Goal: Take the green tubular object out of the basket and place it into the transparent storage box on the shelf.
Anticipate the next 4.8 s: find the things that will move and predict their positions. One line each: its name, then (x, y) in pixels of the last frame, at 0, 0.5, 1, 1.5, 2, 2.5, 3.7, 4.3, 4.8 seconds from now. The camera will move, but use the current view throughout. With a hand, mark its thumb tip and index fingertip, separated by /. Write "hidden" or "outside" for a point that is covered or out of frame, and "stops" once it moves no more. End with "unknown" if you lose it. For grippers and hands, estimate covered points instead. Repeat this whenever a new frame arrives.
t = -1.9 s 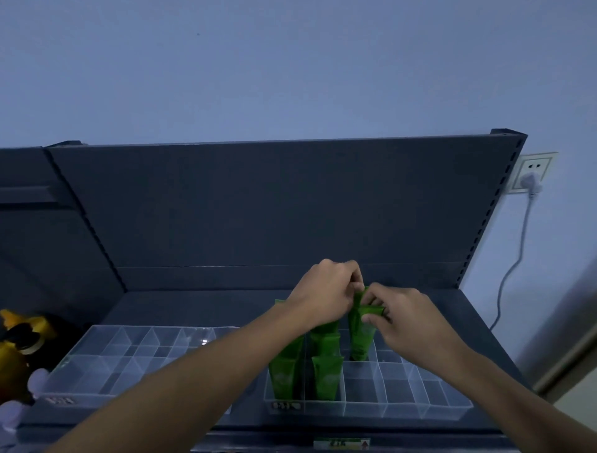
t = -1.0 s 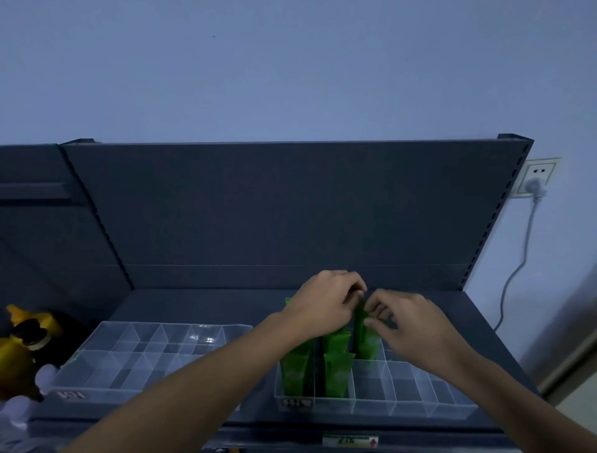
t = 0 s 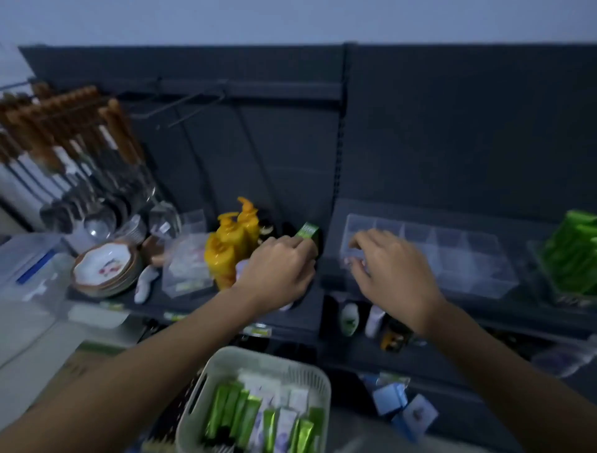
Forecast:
green tube with black cap: (248, 420) (248, 420) (248, 420) (241, 432) (249, 383) (283, 307) outside outside outside
green tube with black cap: (270, 430) (270, 430) (270, 430) (261, 436) (276, 382) (311, 310) outside outside outside
left hand: (312, 261)/(307, 258) (247, 362)/(249, 356) (249, 406)/(252, 382) (250, 407)/(251, 396) (242, 386)/(254, 361) (274, 302)/(287, 283) outside outside outside
right hand: (355, 259)/(357, 251) (273, 356)/(271, 346) (271, 425)/(275, 413) (262, 416)/(262, 412) (281, 386)/(276, 365) (314, 295)/(314, 288) outside outside outside

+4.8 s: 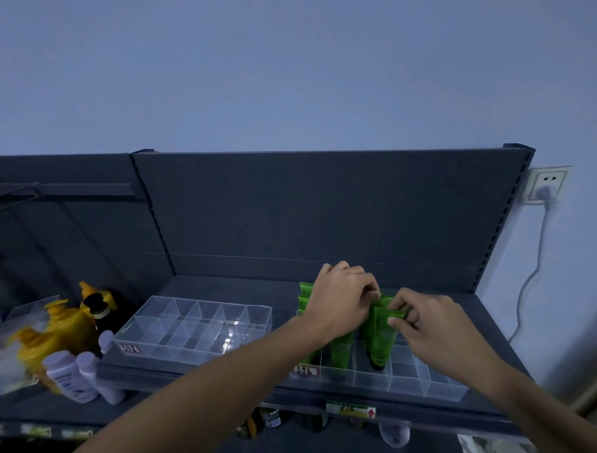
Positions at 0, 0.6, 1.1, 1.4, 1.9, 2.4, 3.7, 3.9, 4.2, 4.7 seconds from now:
green tube with black cap: (382, 336) (370, 351) stops
left hand: (372, 290)/(376, 293) (370, 303)/(373, 304) (365, 301)/(368, 300) (313, 290)/(317, 284) (78, 333)/(91, 323) outside outside outside outside outside/(15, 327)
right hand: (386, 320)/(393, 316) (371, 337)/(373, 331) (366, 327)/(366, 322) (321, 296)/(324, 296) (109, 331)/(114, 328) (13, 423)/(19, 414) outside outside outside/(39, 444) outside

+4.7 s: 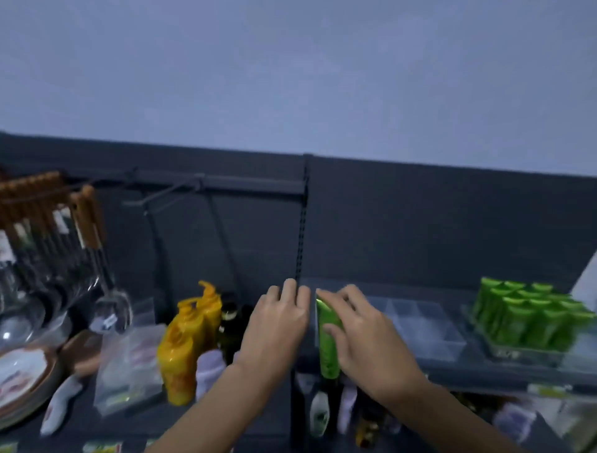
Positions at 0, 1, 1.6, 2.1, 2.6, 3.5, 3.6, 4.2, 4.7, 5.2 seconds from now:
green tube with black cap: hidden outside (594, 276) (576, 293) (576, 302) (586, 288) (586, 288) hidden hidden hidden
green tube with black cap: (327, 338) outside outside outside (593, 306) outside outside hidden hidden hidden
left hand: (279, 311)/(295, 305) outside (572, 266)/(582, 258) (561, 288)/(572, 282) (570, 284)/(572, 287) (482, 270)/(475, 260) (444, 279)/(439, 268) (231, 369)/(227, 360) outside outside
right hand: (325, 323)/(315, 290) outside outside (589, 306)/outside (582, 314)/(583, 298) (508, 276)/(508, 268) (472, 280)/(470, 272) (263, 349)/(263, 338) outside outside

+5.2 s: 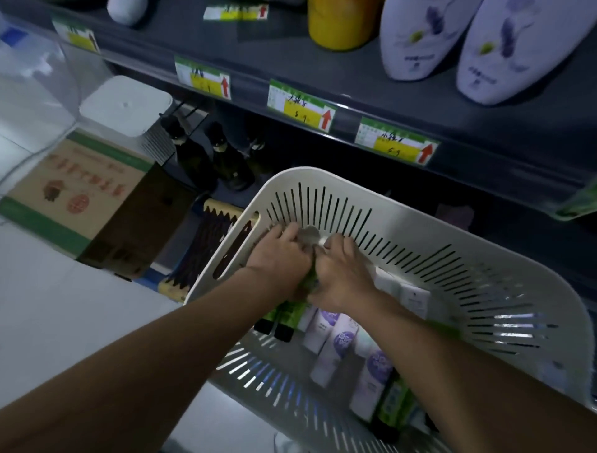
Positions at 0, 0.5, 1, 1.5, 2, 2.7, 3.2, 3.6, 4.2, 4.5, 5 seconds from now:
green tube with black cap: (291, 316) (299, 319) (530, 235) hidden hidden hidden hidden hidden hidden hidden hidden
left hand: (299, 278)/(304, 241) (279, 271)/(296, 250) (326, 187)/(366, 137) unknown
right hand: (299, 295)/(315, 251) (319, 291)/(318, 280) (442, 241)/(441, 186) unknown

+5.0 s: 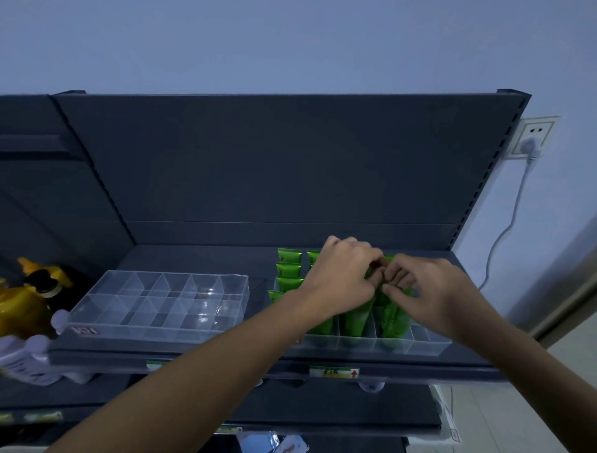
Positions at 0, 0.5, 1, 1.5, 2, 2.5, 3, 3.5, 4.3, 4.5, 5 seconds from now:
green tube with black cap: hidden hidden outside outside outside outside outside outside (151, 337) (304, 280) (460, 226)
green tube with black cap: outside outside outside outside outside outside outside outside (253, 332) (362, 296) (478, 251)
left hand: (376, 270)/(381, 265) (194, 264)/(202, 255) outside outside outside outside outside outside (248, 253)/(247, 248) (338, 227)/(338, 219) (452, 193)/(452, 190)
right hand: (383, 291)/(389, 284) (220, 266)/(225, 265) outside outside outside outside outside outside (252, 289)/(266, 277) (359, 264)/(367, 252) (482, 227)/(489, 219)

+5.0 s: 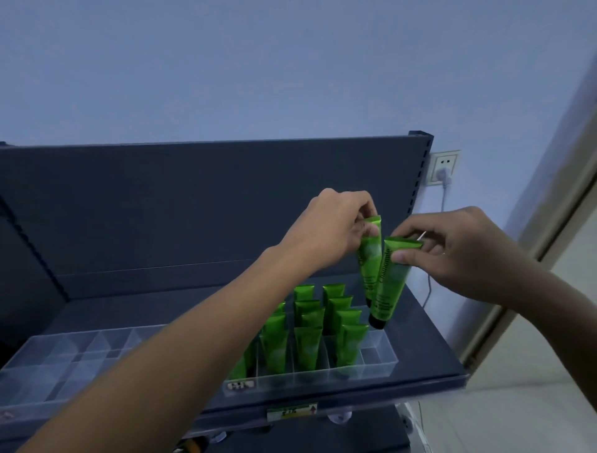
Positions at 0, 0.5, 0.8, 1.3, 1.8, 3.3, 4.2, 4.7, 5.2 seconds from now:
green tube with black cap: (370, 262) (372, 277) (368, 285) (363, 290) hidden hidden hidden hidden hidden
green tube with black cap: (391, 280) (384, 289) (375, 301) (370, 309) (364, 311) hidden hidden hidden hidden
left hand: (371, 227)/(371, 224) (372, 256)/(370, 252) (366, 269)/(367, 268) (370, 274)/(368, 279) (325, 263)/(325, 267) outside outside outside outside
right hand: (394, 257)/(398, 250) (382, 275)/(383, 270) (373, 290)/(372, 284) (367, 305)/(366, 296) (340, 282)/(344, 281) outside outside outside outside

